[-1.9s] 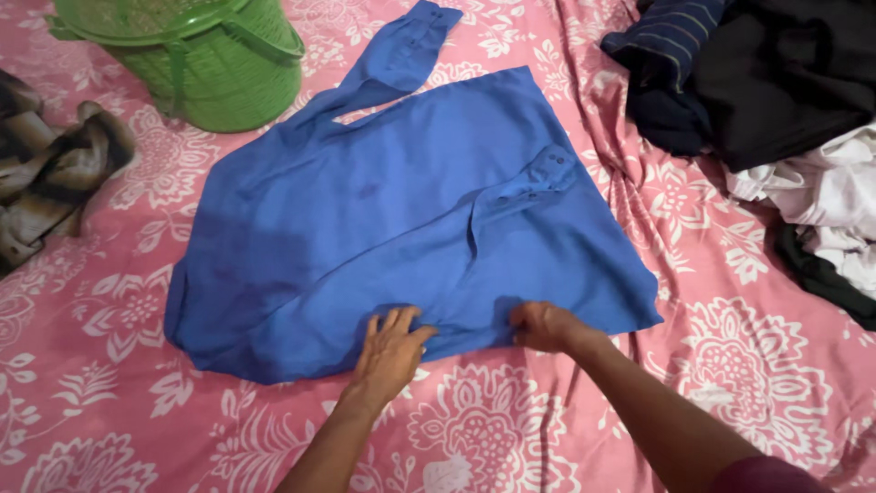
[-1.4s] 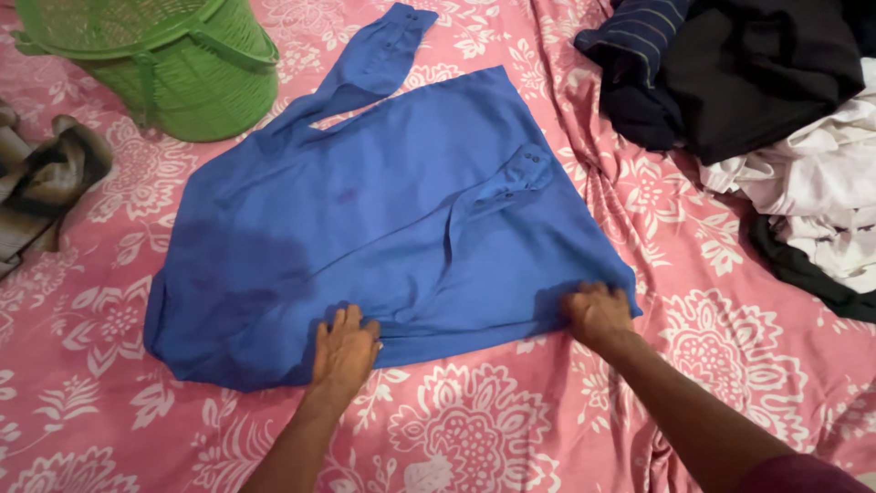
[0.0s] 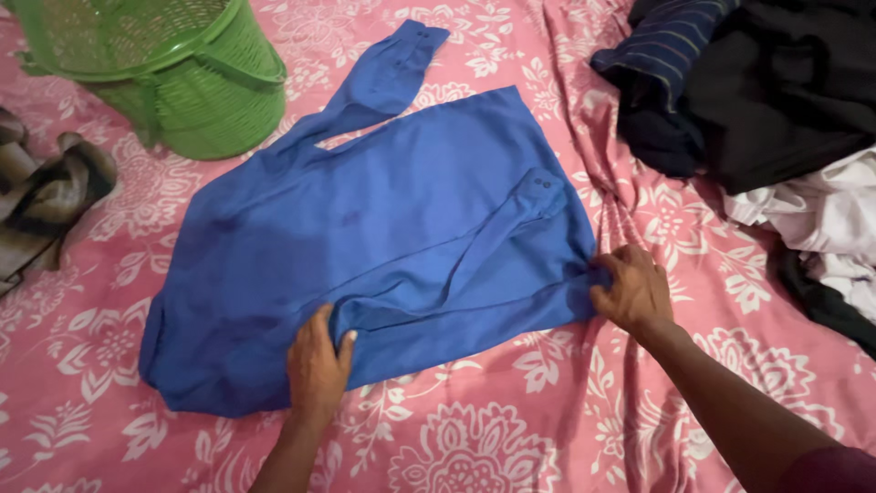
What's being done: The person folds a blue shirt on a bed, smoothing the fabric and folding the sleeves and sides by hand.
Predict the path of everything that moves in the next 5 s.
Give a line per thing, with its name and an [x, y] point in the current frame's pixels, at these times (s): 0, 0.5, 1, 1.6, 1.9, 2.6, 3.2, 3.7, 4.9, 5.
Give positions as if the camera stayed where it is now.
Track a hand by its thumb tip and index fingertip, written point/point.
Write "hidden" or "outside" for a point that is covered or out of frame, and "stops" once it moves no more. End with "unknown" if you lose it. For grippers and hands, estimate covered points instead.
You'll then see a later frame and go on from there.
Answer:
blue long-sleeved shirt: [376, 260] [382, 256] [387, 258] [388, 253] [388, 253] [380, 245] [399, 254] [398, 250] [388, 256] [390, 254]
left hand: [351, 333]/[326, 306] [274, 357]/[225, 355] [284, 362]/[256, 367] [288, 356]/[276, 352] [281, 350]/[272, 348] [292, 324]/[270, 299] [367, 338]/[364, 305] [375, 329]/[384, 303] [363, 261]/[386, 274] [347, 256]/[379, 267]
right hand: [601, 282]/[603, 256] [610, 270]/[628, 267] [603, 283]/[624, 262] [611, 298]/[611, 269] [632, 298]/[642, 276] [606, 243]/[624, 235] [530, 227]/[536, 230] [539, 191]/[544, 199] [468, 263]/[432, 219] [452, 285]/[414, 237]

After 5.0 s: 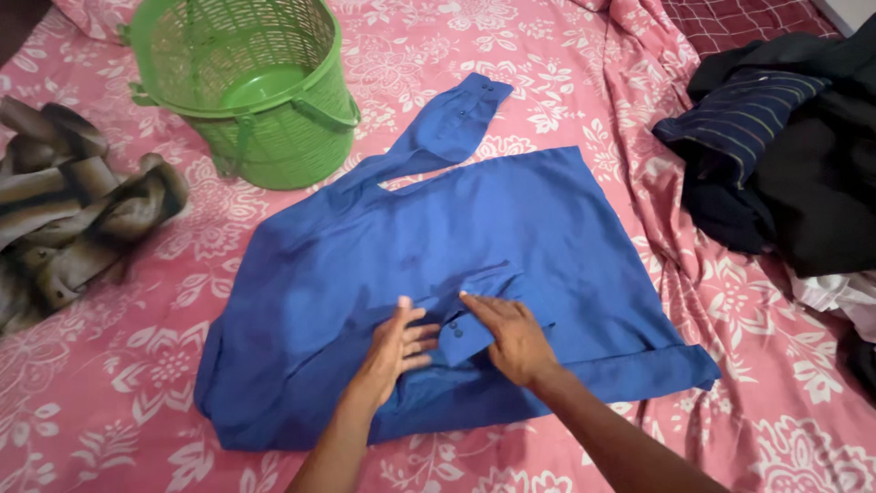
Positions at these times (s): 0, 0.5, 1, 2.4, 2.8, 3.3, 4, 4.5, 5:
blue long-sleeved shirt: [438, 304] [441, 292] [447, 286] [447, 295] [441, 301] [437, 303] [446, 312] [444, 295] [444, 295]
left hand: [395, 302]/[422, 313] [421, 314]/[429, 316] [363, 370]/[337, 336] [440, 318]/[434, 288] [458, 299]/[466, 292] [444, 292]/[427, 288] [438, 356]/[418, 301] [387, 293]/[373, 265] [367, 253]/[355, 229]
right hand: [499, 343]/[466, 292] [462, 360]/[452, 303] [467, 355]/[463, 319] [467, 304]/[475, 293] [474, 309]/[479, 300] [490, 307]/[500, 303] [457, 339]/[460, 302] [494, 259]/[505, 250] [519, 212]/[528, 198]

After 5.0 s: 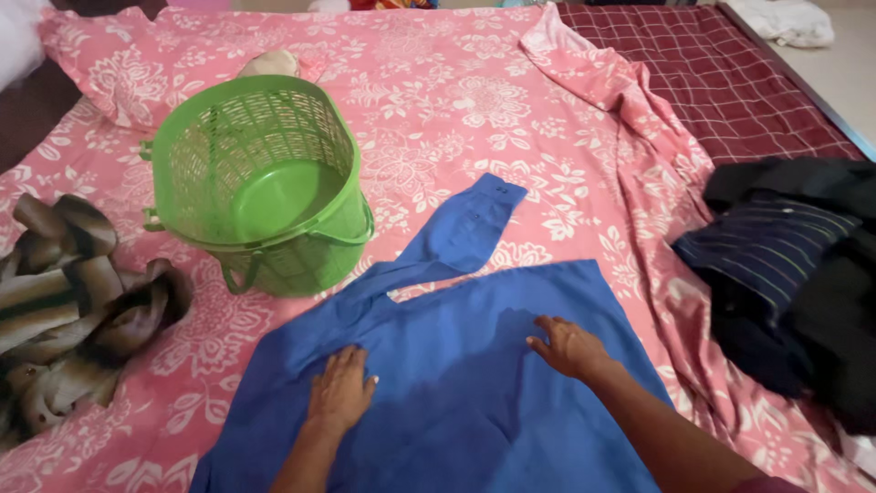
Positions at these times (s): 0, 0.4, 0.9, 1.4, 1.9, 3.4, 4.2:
blue long-sleeved shirt: [452, 390] [452, 390] [453, 404] [451, 427] [452, 446] [478, 454] [504, 456]
left hand: [373, 381]/[361, 353] [392, 326]/[395, 293] [372, 304]/[377, 301] [358, 330]/[359, 325] [346, 377]/[345, 371] [313, 354]/[307, 332] [342, 357]/[335, 352]
right hand: [531, 340]/[539, 321] [520, 303]/[524, 270] [571, 287]/[570, 273] [614, 304]/[609, 304] [636, 351]/[631, 346] [380, 389]/[396, 383] [375, 388]/[385, 372]

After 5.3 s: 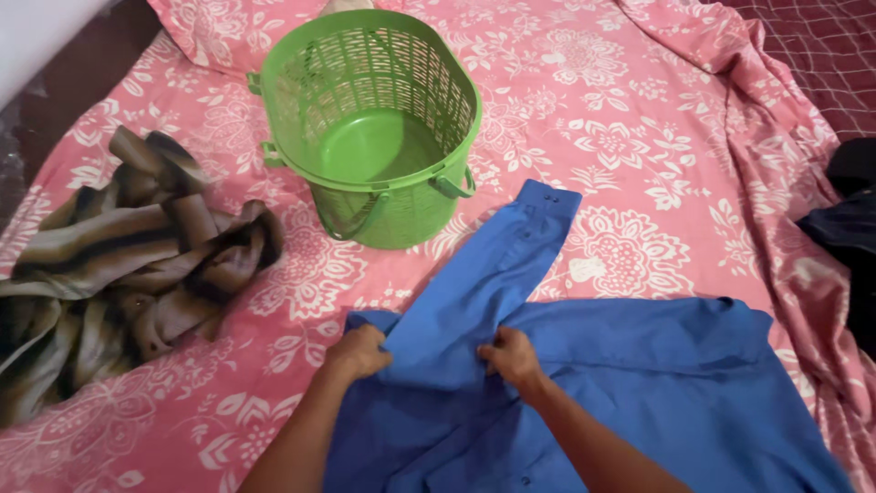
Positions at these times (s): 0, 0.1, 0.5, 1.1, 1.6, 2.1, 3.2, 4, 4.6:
blue long-sleeved shirt: [554, 411] [547, 407] [550, 400] [535, 383] [537, 378] [532, 380] [539, 414] [545, 416] [531, 420]
left hand: [387, 360]/[381, 352] [383, 350]/[374, 344] [378, 366]/[366, 346] [487, 344]/[469, 285] [488, 351]/[468, 277] [480, 348]/[461, 288] [464, 351]/[471, 346] [509, 401]/[487, 346] [536, 366]/[520, 334]
right hand: [477, 346]/[481, 346] [477, 364]/[489, 369] [484, 342]/[497, 355] [532, 255]/[557, 245] [523, 228]/[524, 234] [534, 214]/[521, 208] [540, 383]/[534, 372] [538, 403]/[543, 381] [615, 387]/[622, 375]

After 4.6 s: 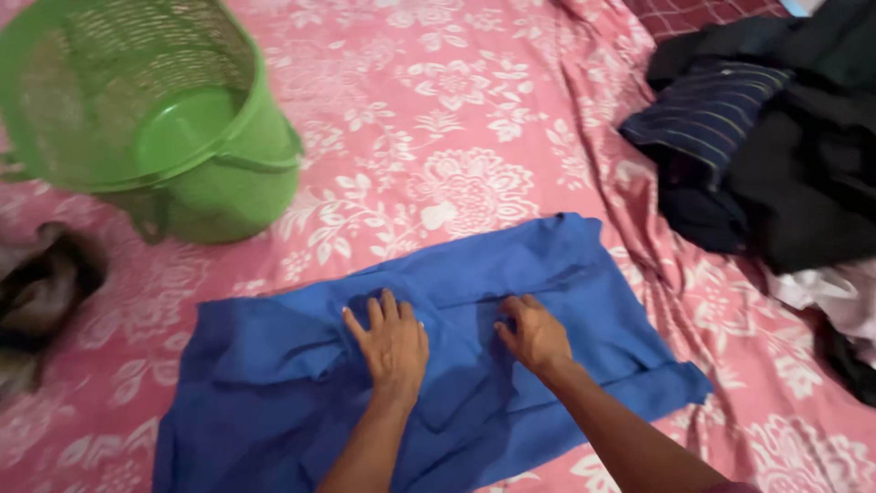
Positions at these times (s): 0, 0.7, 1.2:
blue long-sleeved shirt: [424, 377] [452, 349] [471, 347]
left hand: [420, 324]/[399, 298] [543, 259]/[557, 227] [557, 235]/[584, 197]
right hand: [499, 324]/[505, 310] [654, 371]/[673, 361] [656, 408]/[666, 395]

